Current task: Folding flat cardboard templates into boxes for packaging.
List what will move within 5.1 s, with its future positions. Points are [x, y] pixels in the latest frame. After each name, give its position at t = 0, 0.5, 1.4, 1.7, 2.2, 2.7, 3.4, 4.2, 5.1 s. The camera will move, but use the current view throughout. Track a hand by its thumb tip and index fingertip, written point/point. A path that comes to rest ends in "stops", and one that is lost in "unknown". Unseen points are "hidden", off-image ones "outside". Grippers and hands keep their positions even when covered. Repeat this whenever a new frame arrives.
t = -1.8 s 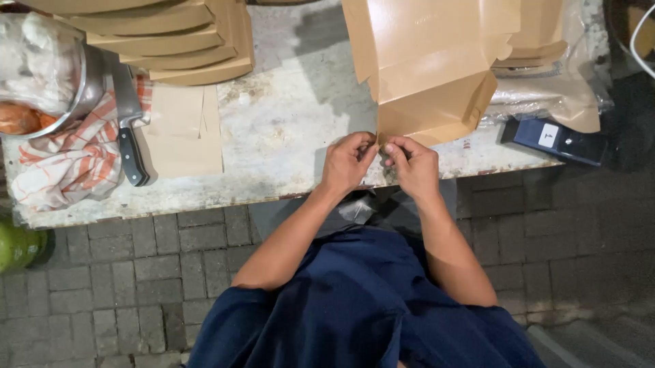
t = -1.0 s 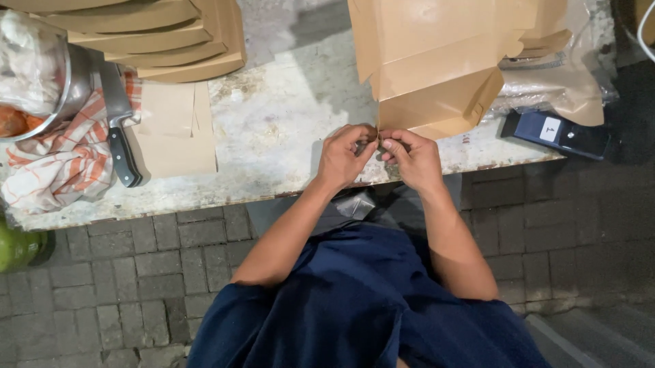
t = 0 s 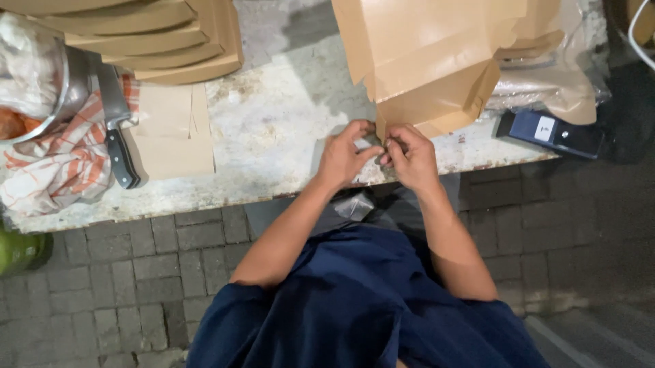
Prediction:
brown cardboard box template: [430, 49] [430, 51] [437, 58] [440, 59] [441, 61] [362, 97] [321, 108] [359, 109] [368, 108]
left hand: [385, 149]/[376, 127] [384, 148]/[374, 132] [381, 147]/[377, 127] [384, 147]/[377, 125] [368, 136]/[359, 113] [279, 109]/[272, 77] [343, 157]/[316, 150] [343, 179]/[352, 168] [356, 175]/[361, 166]
right hand: [390, 137]/[384, 137] [386, 142]/[385, 137] [388, 137]/[386, 138] [389, 137]/[383, 135] [408, 154]/[416, 136] [404, 170]/[416, 145] [374, 146]/[370, 146] [370, 162]/[377, 150] [369, 155]/[370, 146]

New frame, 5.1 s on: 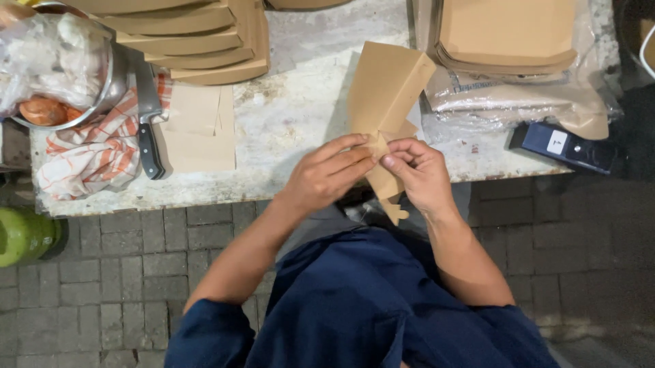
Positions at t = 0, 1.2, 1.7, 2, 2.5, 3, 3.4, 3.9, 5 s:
brown cardboard box template: [387, 110] [443, 108] [416, 107] [376, 88] [382, 101] [375, 90] [363, 75] [375, 73] [356, 142]
left hand: [373, 170]/[378, 163] [387, 165]/[378, 170] [350, 139]/[342, 116] [320, 113]/[322, 101] [342, 149]/[305, 114] [381, 177]/[381, 169] [391, 176]/[393, 148] [357, 160]/[363, 157] [341, 162]/[351, 149]
right hand: [384, 157]/[386, 148] [406, 154]/[409, 158] [389, 155]/[362, 130] [463, 247]/[368, 263] [536, 190]/[457, 180] [455, 213]/[420, 224] [419, 164]/[425, 140] [397, 133]/[394, 132] [364, 153]/[365, 149]

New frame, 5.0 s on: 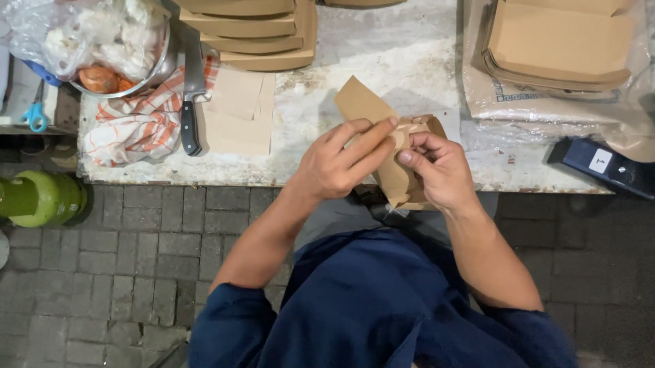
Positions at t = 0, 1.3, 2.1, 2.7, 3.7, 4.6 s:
brown cardboard box template: [394, 138] [402, 128] [436, 109] [424, 117] [430, 115] [426, 98]
left hand: [382, 152]/[392, 142] [379, 166]/[384, 149] [398, 165]/[397, 144] [398, 169]/[403, 161] [401, 147]/[394, 151] [406, 165]/[415, 139]
right hand: [398, 151]/[398, 148] [423, 145]/[427, 137] [425, 153]/[424, 139] [429, 149]/[423, 142] [414, 161]/[410, 150] [414, 149]/[411, 144]

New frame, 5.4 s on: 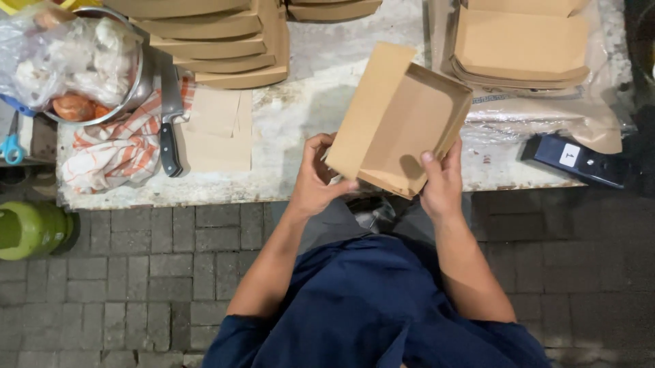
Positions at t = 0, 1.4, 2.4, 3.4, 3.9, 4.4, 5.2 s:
brown cardboard box template: [399, 121] [398, 123] [372, 120] [366, 120] [363, 117] [361, 113] [343, 126]
left hand: [356, 184]/[331, 142] [377, 171]/[363, 122] [365, 154]/[342, 121] [363, 151]/[340, 123] [357, 150]/[334, 121] [372, 161]/[343, 118] [358, 149]/[320, 124]
right hand: [430, 151]/[451, 126] [411, 161]/[434, 121] [381, 195]/[390, 154] [377, 186]/[380, 173] [370, 182]/[371, 171] [373, 173]/[384, 139] [377, 177]/[371, 183]

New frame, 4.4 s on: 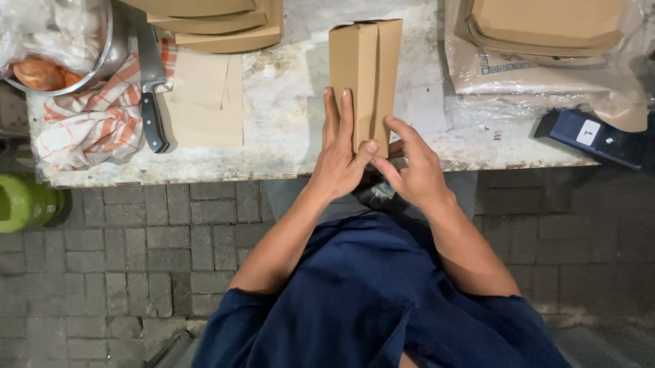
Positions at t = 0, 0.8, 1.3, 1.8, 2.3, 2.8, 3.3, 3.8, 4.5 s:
brown cardboard box template: [365, 84] [345, 99] outside outside hidden hidden hidden hidden hidden
brown cardboard box template: [547, 15] [547, 15] [547, 15] [547, 15] [547, 15] [547, 15] outside outside outside
left hand: [376, 139]/[345, 90] [361, 125]/[318, 95] outside outside outside [370, 136]/[373, 92] [378, 141]/[371, 121] stops
right hand: [376, 152]/[390, 114] [381, 156]/[374, 163] [412, 149]/[409, 142] [425, 157]/[417, 154] [426, 155]/[418, 151] [506, 46]/[517, 20] [486, 27]/[487, 26] [492, 45]/[496, 31] [495, 41]/[503, 1]

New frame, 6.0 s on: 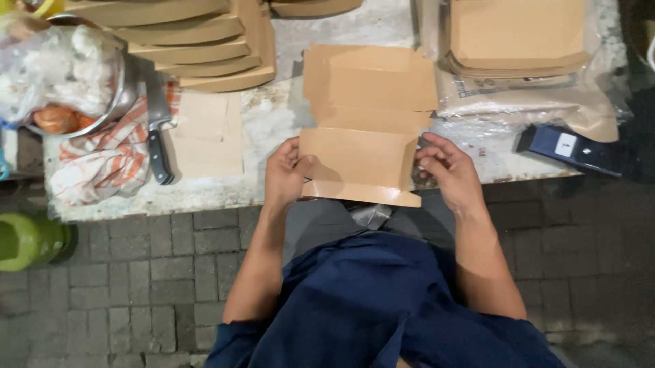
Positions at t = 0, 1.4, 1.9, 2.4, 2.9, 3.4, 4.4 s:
brown cardboard box template: [366, 123] [363, 108] [365, 109] [365, 109] [370, 107] [371, 110] [410, 82]
left hand: [313, 157]/[310, 139] [386, 185]/[384, 189] [383, 177]/[386, 180] [385, 177]/[386, 178] [385, 175]/[388, 173] [383, 179]/[390, 170] unknown
right hand: [421, 162]/[425, 137] [408, 172]/[415, 159] [397, 183]/[407, 164] [395, 184]/[405, 165] [390, 182]/[397, 177] [391, 187]/[394, 185] [419, 160]/[427, 147]

